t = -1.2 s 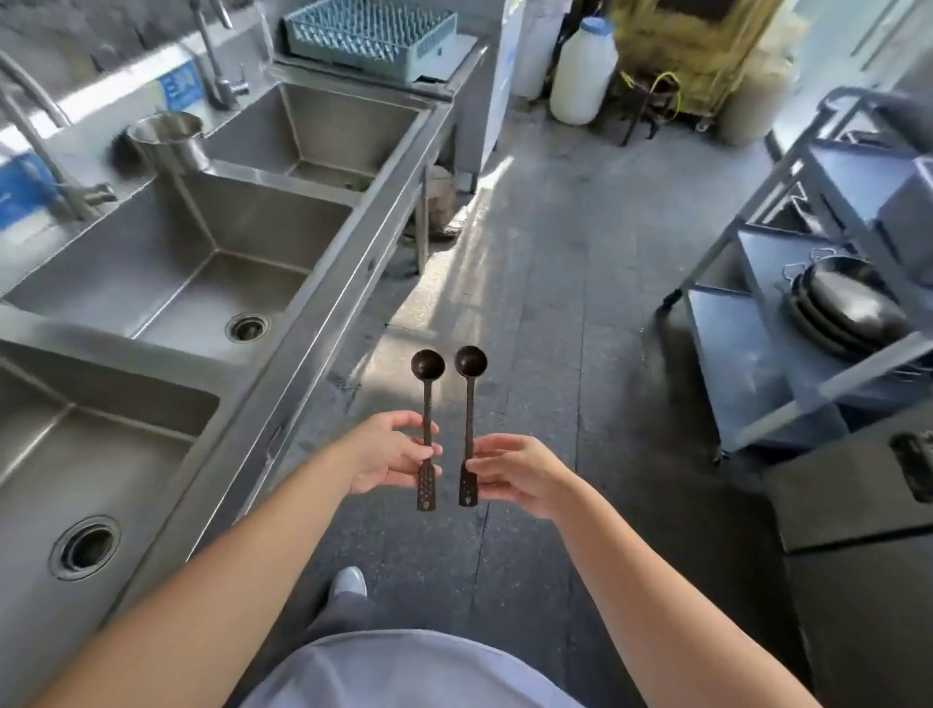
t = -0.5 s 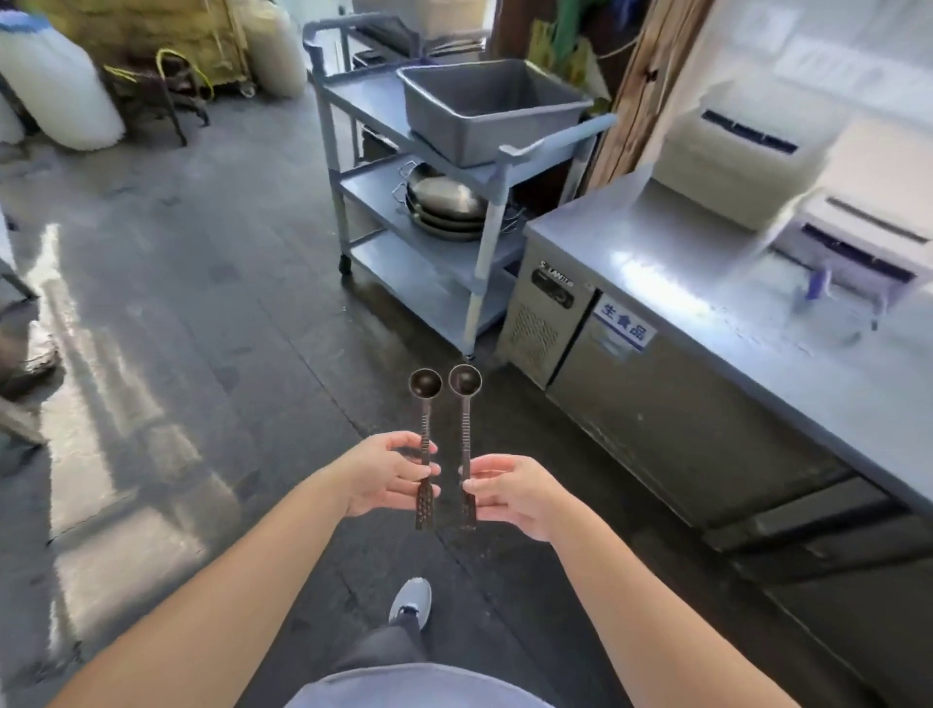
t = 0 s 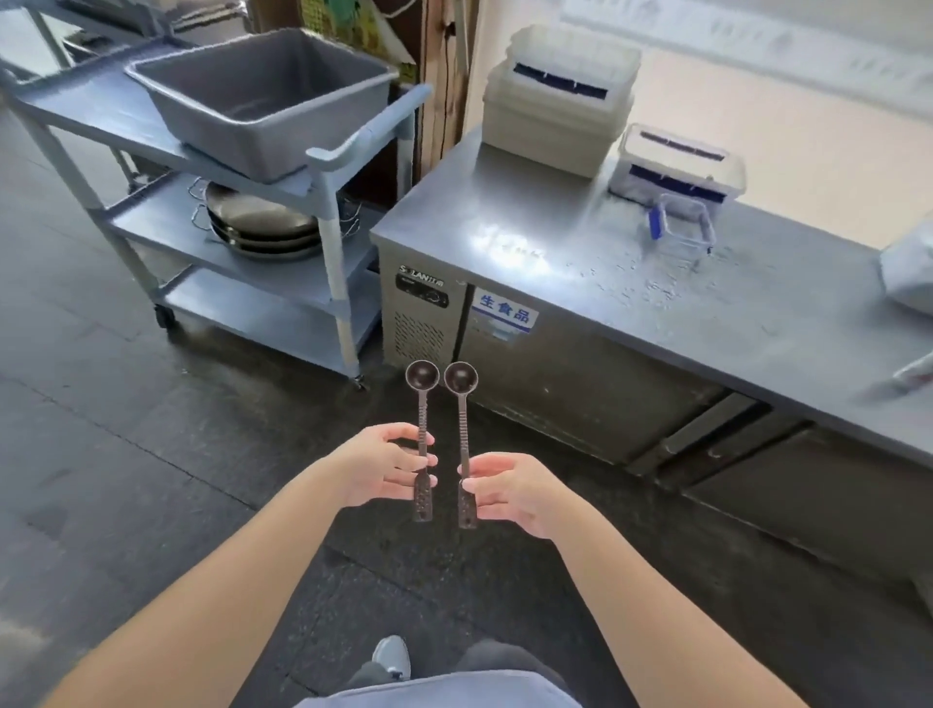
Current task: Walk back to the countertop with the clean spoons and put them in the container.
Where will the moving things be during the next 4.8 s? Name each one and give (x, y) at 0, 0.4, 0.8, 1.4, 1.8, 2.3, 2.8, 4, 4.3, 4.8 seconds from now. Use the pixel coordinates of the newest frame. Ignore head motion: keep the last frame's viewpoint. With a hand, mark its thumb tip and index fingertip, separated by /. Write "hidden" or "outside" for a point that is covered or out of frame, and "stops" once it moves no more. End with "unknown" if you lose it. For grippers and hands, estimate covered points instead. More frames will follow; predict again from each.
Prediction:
black long-handled measuring spoon: (423, 435) (518, 393) (580, 339) (637, 277) (653, 240) (659, 230) (705, 238) (686, 215) (679, 218) (677, 217)
black long-handled measuring spoon: (464, 438) (550, 405) (608, 347) (667, 289) (677, 249) (682, 240) (725, 245) (710, 232) (707, 228) (697, 217)
left hand: (425, 464)/(432, 443) (515, 418)/(524, 404) (577, 357)/(584, 348) (639, 292)/(642, 287) (650, 253)/(656, 251) (657, 240)/(661, 238) (706, 250)/(709, 247) (688, 222)/(685, 217) (678, 224)/(677, 224) (672, 227)/(676, 217)
right hand: (462, 488)/(459, 475) (540, 443)/(537, 433) (600, 376)/(597, 368) (656, 310)/(653, 306) (668, 266)/(664, 267) (674, 251)/(670, 256) (720, 261)/(715, 260) (711, 247)/(707, 246) (711, 240)/(706, 239) (697, 225)/(698, 224)

